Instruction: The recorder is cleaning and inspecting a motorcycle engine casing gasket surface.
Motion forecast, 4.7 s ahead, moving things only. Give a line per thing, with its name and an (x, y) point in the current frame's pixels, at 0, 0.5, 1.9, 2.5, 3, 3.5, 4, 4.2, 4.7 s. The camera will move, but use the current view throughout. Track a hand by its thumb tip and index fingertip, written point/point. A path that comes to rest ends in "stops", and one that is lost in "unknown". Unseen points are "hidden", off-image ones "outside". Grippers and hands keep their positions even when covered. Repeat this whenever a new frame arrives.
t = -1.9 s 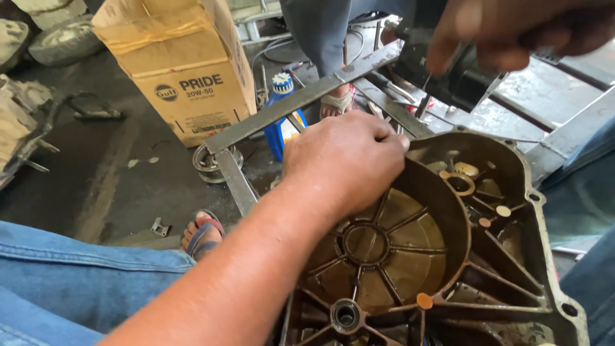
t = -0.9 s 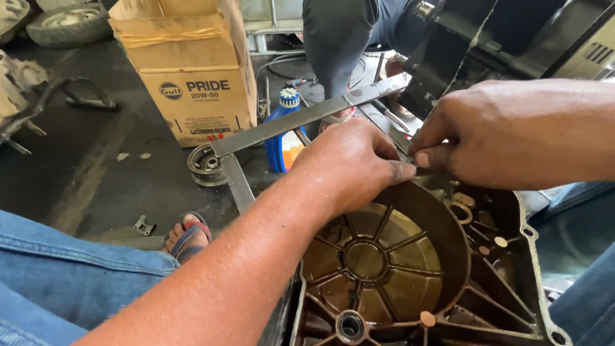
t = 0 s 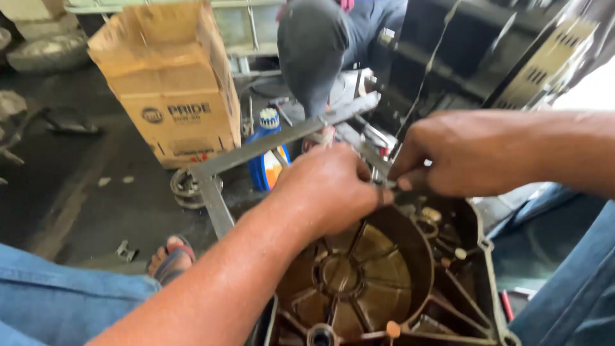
left hand: (397, 198)/(369, 188) (398, 196)/(360, 184) (396, 186)/(360, 180) (388, 194)/(353, 186) (398, 184)/(356, 181) (395, 186)/(360, 185) (385, 188)/(361, 188) (395, 182)/(368, 184) (373, 181)/(367, 174)
right hand: (403, 193)/(399, 197) (409, 183)/(402, 189) (414, 176)/(397, 180) (419, 179)/(419, 175) (414, 178)/(389, 179) (405, 185)/(405, 189) (414, 180)/(408, 188) (421, 180)/(432, 189) (417, 180)/(424, 181)

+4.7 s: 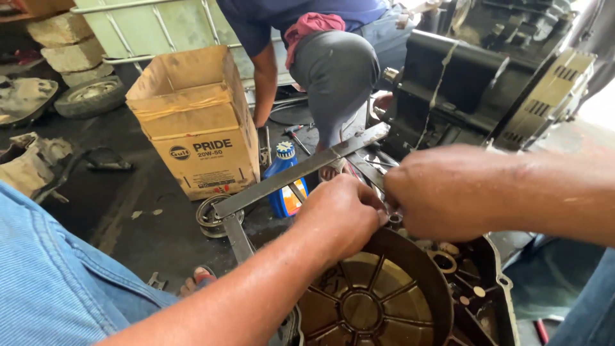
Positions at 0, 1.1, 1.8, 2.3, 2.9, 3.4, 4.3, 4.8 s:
left hand: (385, 220)/(379, 212) (392, 233)/(388, 221) (404, 235)/(396, 225) (406, 240)/(391, 228) (377, 232)/(384, 227) (382, 230)/(386, 231) (380, 229)/(374, 229) (384, 231)/(376, 228)
right hand: (427, 219)/(435, 219) (437, 227)/(448, 245) (397, 237)/(438, 233) (412, 245)/(434, 246) (428, 251)/(429, 239) (429, 254)/(424, 245) (428, 251)/(432, 247) (427, 248)/(435, 245)

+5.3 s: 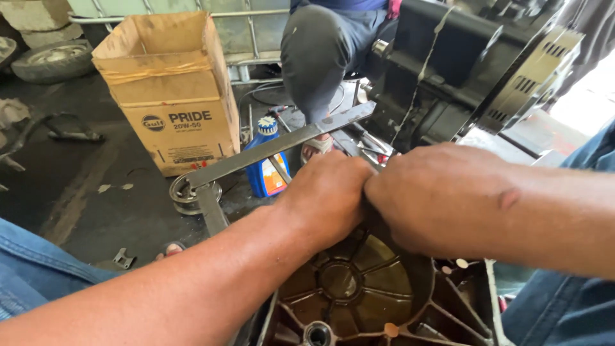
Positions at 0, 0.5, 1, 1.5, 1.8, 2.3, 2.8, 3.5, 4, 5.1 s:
small flat metal scraper blade: hidden hidden hidden (368, 99) (393, 169) (385, 186) (385, 186) (384, 186) (383, 185) hidden
left hand: (367, 197)/(371, 196) (366, 199)/(363, 197) (384, 195)/(371, 195) (361, 178)/(358, 177) (359, 164)/(359, 172) (391, 203)/(369, 193) (377, 199)/(364, 189) (353, 180)/(352, 176) (356, 186)/(365, 175) (383, 192)/(366, 172)
right hand: (412, 224)/(418, 219) (402, 220)/(404, 209) (409, 180)/(424, 177) (402, 108)/(407, 107) (405, 171)/(440, 175) (398, 191)/(392, 193) (404, 190)/(404, 194) (386, 188)/(397, 183) (392, 188)/(393, 198) (406, 184)/(398, 181)

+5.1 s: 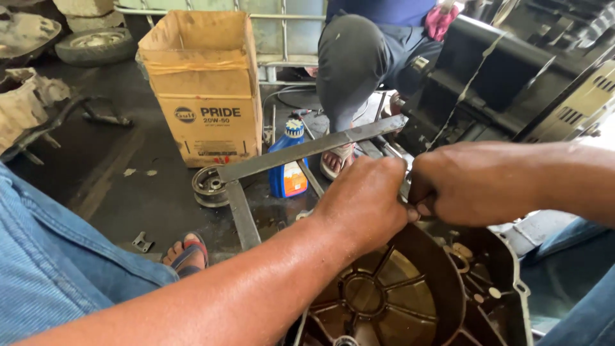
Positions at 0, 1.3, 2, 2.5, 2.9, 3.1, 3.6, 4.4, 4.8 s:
left hand: (417, 211)/(400, 189) (413, 211)/(402, 202) (404, 194)/(404, 198) (417, 206)/(403, 206) (413, 200)/(400, 197) (406, 198)/(400, 189) (402, 193)/(402, 189) (401, 192)/(404, 193) (405, 189)/(403, 188)
right hand: (441, 206)/(432, 201) (442, 208)/(462, 216) (454, 209)/(441, 198) (445, 217)/(460, 223) (444, 218)/(483, 227) (448, 203)/(475, 205) (440, 208)/(440, 201) (446, 212)/(458, 223) (435, 199)/(433, 192)

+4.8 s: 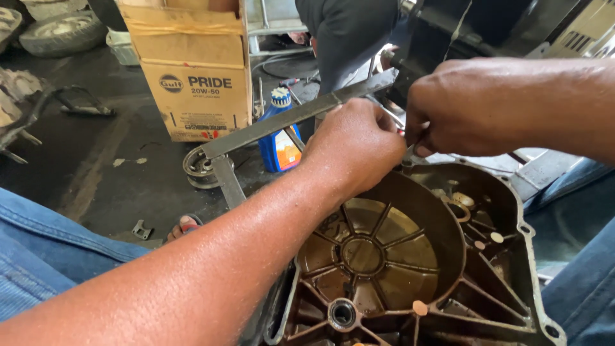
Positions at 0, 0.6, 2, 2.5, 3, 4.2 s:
small flat metal scraper blade: (408, 152) hidden (412, 152) (421, 145) (421, 142) (428, 141)
left hand: (389, 140)/(389, 141) (404, 152)/(403, 137) (395, 162)/(401, 161) (402, 159)/(406, 158) (404, 167)/(394, 155) (417, 161)/(403, 155)
right hand: (422, 148)/(420, 142) (423, 146)/(423, 149) (452, 155)/(452, 162) (449, 147)/(456, 159) (458, 145)/(451, 153) (444, 141)/(461, 155)

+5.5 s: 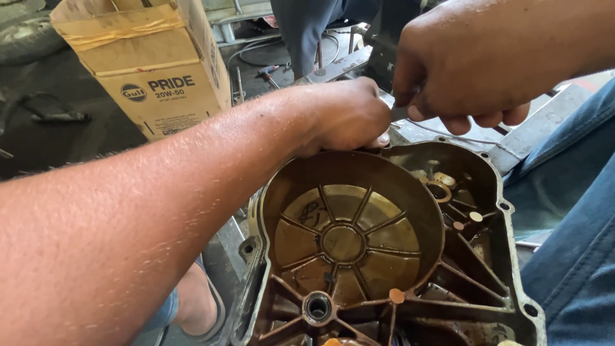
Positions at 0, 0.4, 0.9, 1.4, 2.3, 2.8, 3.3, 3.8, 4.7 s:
small flat metal scraper blade: (400, 113) (398, 113) (398, 112) (398, 116) hidden hidden (393, 79) (389, 103) (382, 105)
left hand: (392, 142)/(373, 131) (394, 136)/(385, 140) (378, 126)/(371, 107) (387, 142)/(361, 135) (374, 143)/(355, 130) (381, 148)/(365, 122) (388, 129)/(377, 137) (365, 141)/(383, 128) (375, 128)/(370, 136)
right hand: (443, 111)/(435, 119) (425, 111)/(438, 122) (417, 113)/(436, 122) (425, 115)/(428, 122) unknown

